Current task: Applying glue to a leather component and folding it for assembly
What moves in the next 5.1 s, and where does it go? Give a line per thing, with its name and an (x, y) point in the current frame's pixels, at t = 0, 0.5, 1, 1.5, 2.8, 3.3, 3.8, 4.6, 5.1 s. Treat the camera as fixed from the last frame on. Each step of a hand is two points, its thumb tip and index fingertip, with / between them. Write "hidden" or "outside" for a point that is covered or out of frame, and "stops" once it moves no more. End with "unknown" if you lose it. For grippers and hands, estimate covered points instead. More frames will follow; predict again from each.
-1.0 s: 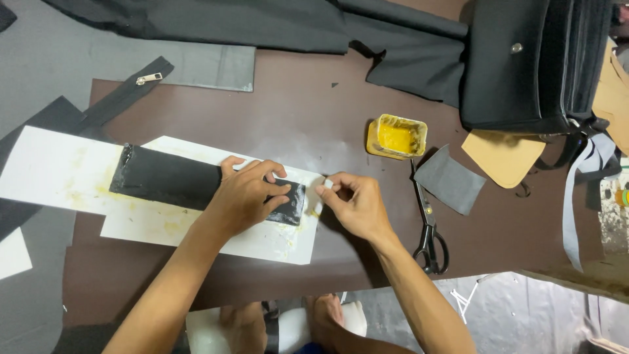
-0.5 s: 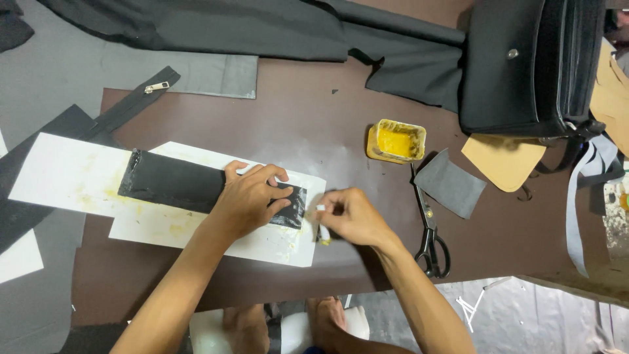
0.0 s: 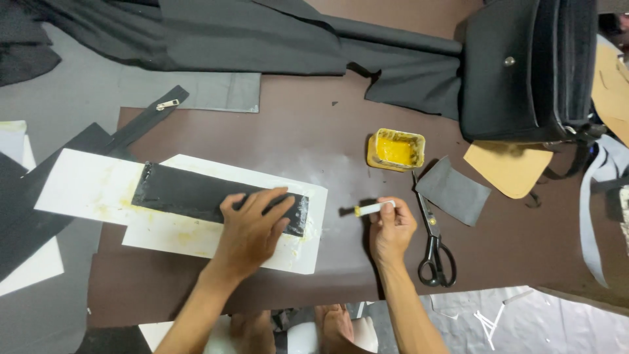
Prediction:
small white glue applicator with yellow tip: (372, 208) (368, 201) (338, 233) (335, 237) (289, 248) (287, 249) (288, 251) (290, 250) (333, 217)
small grey leather piece: (453, 191) (453, 191) (453, 191) (453, 191) (484, 159) (403, 143) (404, 150) stops
left hand: (286, 216)/(291, 203) (271, 293)/(280, 316) (331, 256)/(333, 238) (341, 245)/(341, 238) (302, 254)/(293, 252) (299, 254)/(291, 250) (301, 252)/(292, 249) (303, 257)/(294, 253) (307, 268)/(295, 249)
right hand: (386, 201)/(381, 200) (367, 212)/(379, 209) (349, 245)/(350, 239) (332, 255)/(342, 236) (533, 158)/(540, 159) (430, 142)/(436, 142) (417, 98)/(458, 60) (359, 195)/(359, 187) (336, 227)/(334, 217)

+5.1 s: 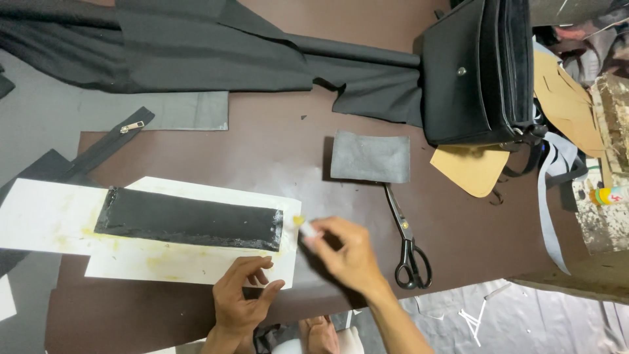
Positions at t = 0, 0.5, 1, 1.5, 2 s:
small white glue applicator with yellow tip: (306, 227) (377, 156) stops
white card sheets with black leather strip: (166, 227) (166, 227) (175, 238) (187, 194) (135, 149)
left hand: (282, 281)/(269, 263) (285, 278)/(277, 280) (144, 290)/(113, 282) (189, 254)/(187, 232) (130, 218)/(104, 188)
right hand: (308, 237)/(305, 227) (326, 200)/(329, 187) (293, 230)/(290, 211) (318, 218)/(314, 199) (327, 211)/(312, 211)

